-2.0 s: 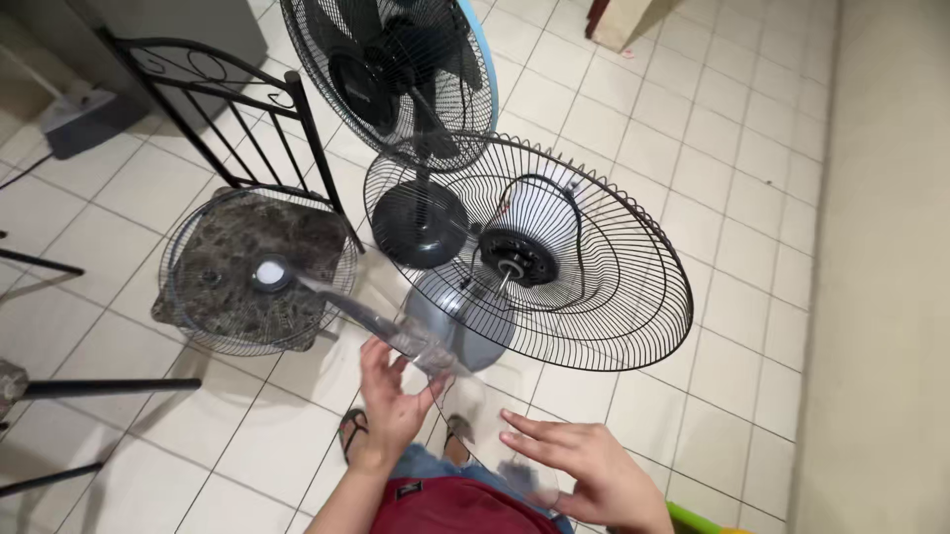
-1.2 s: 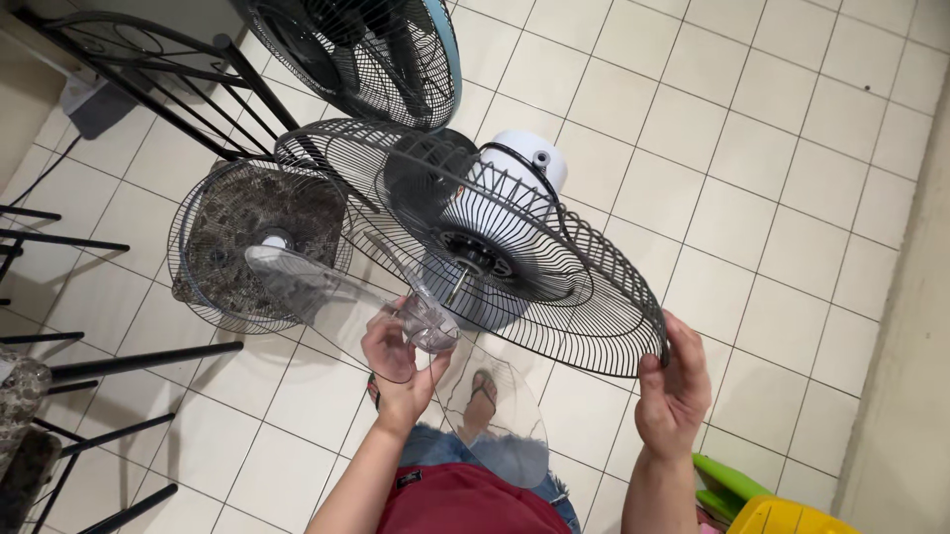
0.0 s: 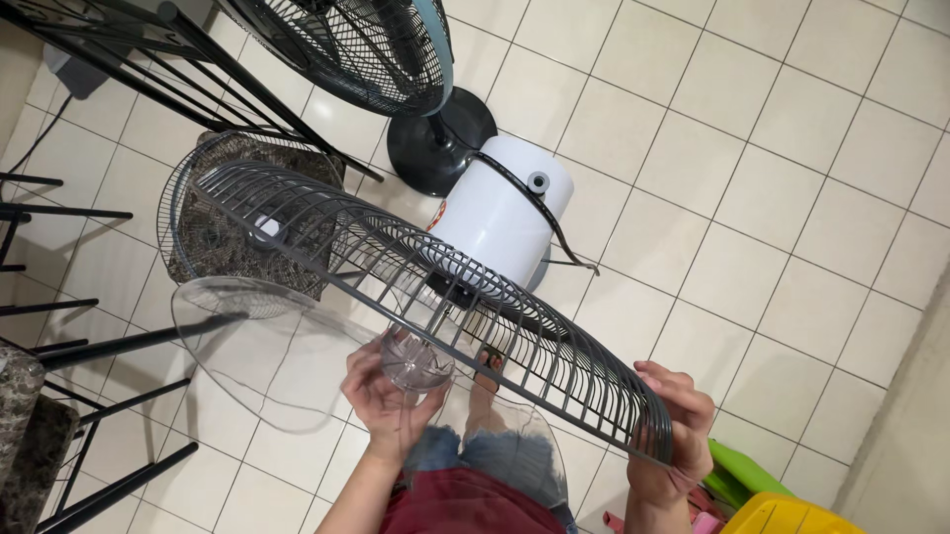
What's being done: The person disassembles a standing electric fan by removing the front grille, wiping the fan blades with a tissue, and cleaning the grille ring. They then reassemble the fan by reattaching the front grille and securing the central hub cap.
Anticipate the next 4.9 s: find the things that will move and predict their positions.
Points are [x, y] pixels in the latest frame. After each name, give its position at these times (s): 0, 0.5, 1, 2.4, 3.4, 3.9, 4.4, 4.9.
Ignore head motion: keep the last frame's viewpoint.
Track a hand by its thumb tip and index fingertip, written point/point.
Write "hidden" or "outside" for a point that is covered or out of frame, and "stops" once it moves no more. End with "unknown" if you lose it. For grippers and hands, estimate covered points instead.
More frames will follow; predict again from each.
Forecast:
clear plastic fan blade: [417, 359] [413, 356] [422, 344] [408, 319] [417, 334] [420, 349] [435, 378] [448, 375]
white and grey standing fan with rear grille: [472, 267] [474, 267] [478, 263] [437, 264] [447, 260] [450, 298] [472, 326] [481, 323]
left hand: [447, 386]/[375, 357] [432, 384]/[374, 344] [432, 379]/[383, 340] [410, 347]/[362, 298] [395, 340]/[380, 325] [397, 373]/[409, 370] [406, 400]/[413, 393] [432, 401]/[444, 399]
right hand: [644, 431]/[667, 428] [640, 430]/[669, 434] [637, 434]/[662, 428] [559, 462]/[586, 460] [560, 507]/[550, 487] [515, 429]/[528, 394] stops

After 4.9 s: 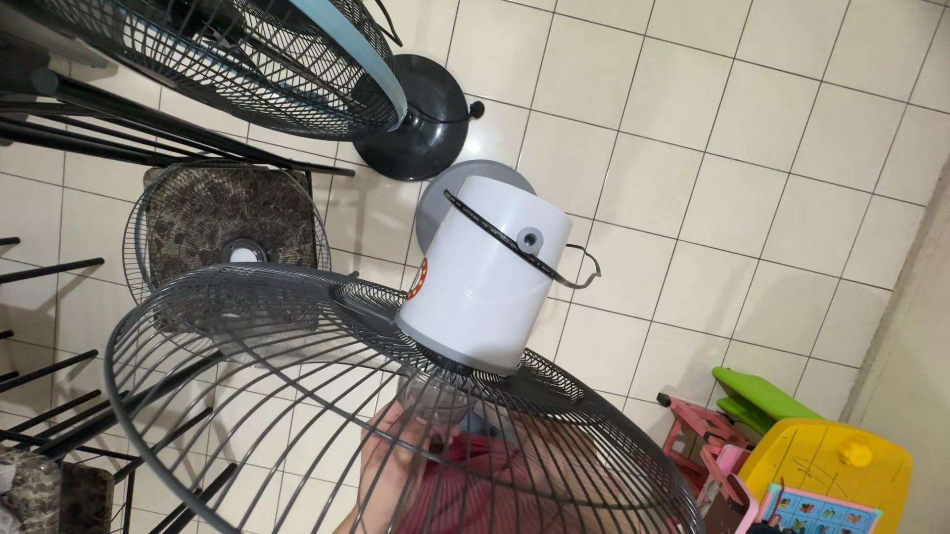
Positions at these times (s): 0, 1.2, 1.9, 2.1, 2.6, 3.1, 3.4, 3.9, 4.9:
clear plastic fan blade: [435, 400] [332, 411] stops
small dark hub cap: hidden [151, 304] [151, 304] [151, 304] [151, 304] [182, 362] [194, 423] [196, 440] [305, 483]
round wire front grille: [237, 257] [237, 257] [237, 257] [237, 257] [219, 282] [232, 280] [251, 275] [198, 294] [198, 294]
white and grey standing fan with rear grille: [465, 329] [361, 340] stops
left hand: [427, 422]/[439, 416] [415, 378]/[426, 369] [243, 359]/[249, 356] [236, 344]/[249, 339] [221, 325]/[195, 307] [241, 360]/[236, 354] [265, 420]/[232, 419] [306, 399]/[292, 376] [410, 358]/[385, 342]
right hand: [521, 430]/[521, 396] [420, 492]/[405, 468] [320, 362]/[349, 331] [336, 326]/[363, 310] [341, 342]/[351, 316] [341, 344]/[355, 317] [346, 338]/[374, 316] [341, 373]/[358, 327] [433, 447]/[435, 410]

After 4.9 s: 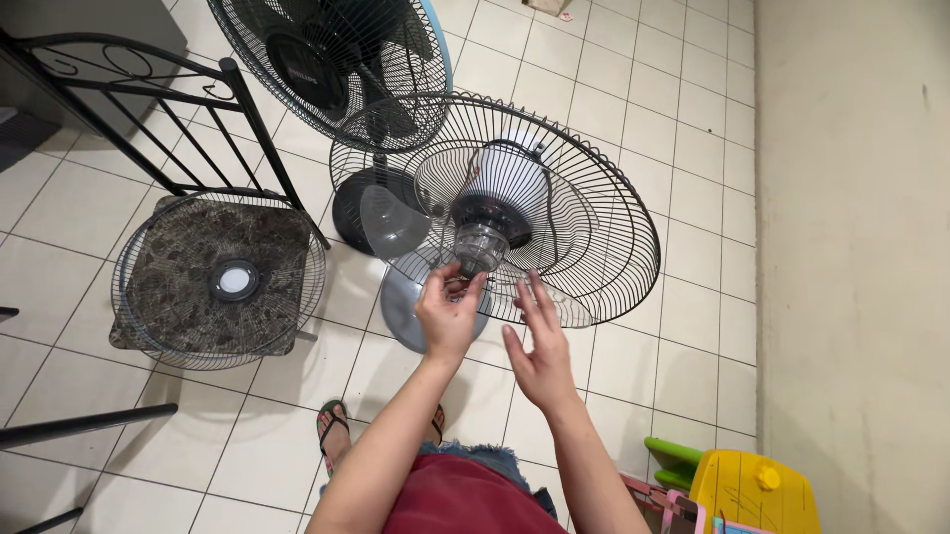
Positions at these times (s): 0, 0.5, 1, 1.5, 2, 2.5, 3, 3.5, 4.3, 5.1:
small dark hub cap: [462, 280] [470, 263] [472, 262] [473, 263] [473, 258] [473, 258] [476, 257] [482, 261] [479, 261] [474, 264]
left hand: [482, 275]/[461, 268] [483, 283]/[479, 266] [476, 282]/[464, 261] [473, 269]/[468, 276] [456, 279]/[443, 265] [458, 292]/[436, 263] [475, 284]/[451, 257] [486, 271]/[471, 253] [496, 263]/[467, 261] [477, 255]/[482, 276]
right hand: [506, 327]/[520, 280] [500, 311]/[495, 256] [501, 311]/[494, 253] [501, 313]/[494, 254] [501, 312]/[495, 253] [503, 310]/[496, 251] [503, 307]/[499, 250] [504, 308]/[500, 251] [500, 307]/[513, 253] [488, 317]/[506, 265]

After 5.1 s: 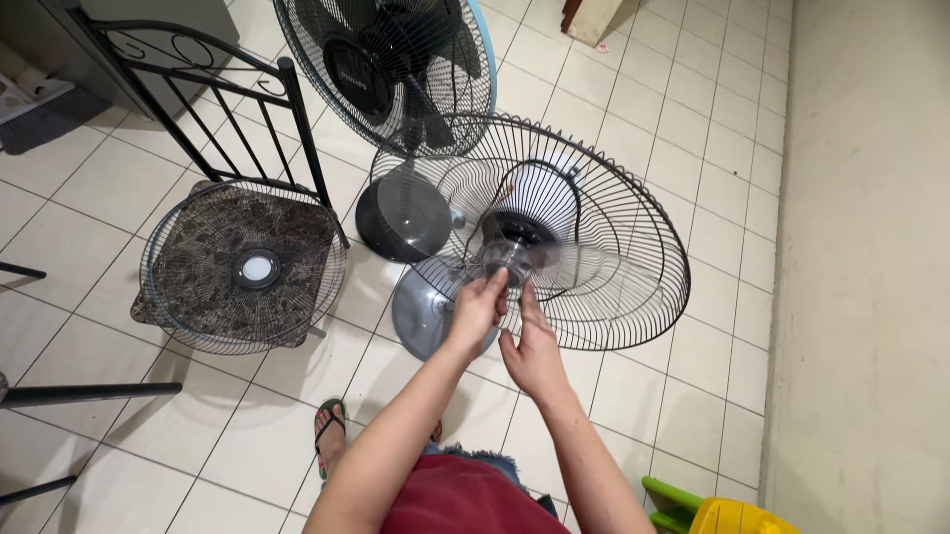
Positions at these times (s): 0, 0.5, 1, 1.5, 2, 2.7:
left hand: [502, 269]/[504, 291] [516, 280]/[490, 283] [513, 279]/[496, 289] [503, 286]/[487, 285] [414, 319]/[398, 280] [379, 341]/[367, 293]
right hand: [505, 332]/[530, 283] [497, 329]/[524, 281] [493, 333]/[535, 284] [496, 329]/[533, 283] [433, 338]/[468, 297] [386, 364]/[413, 317]

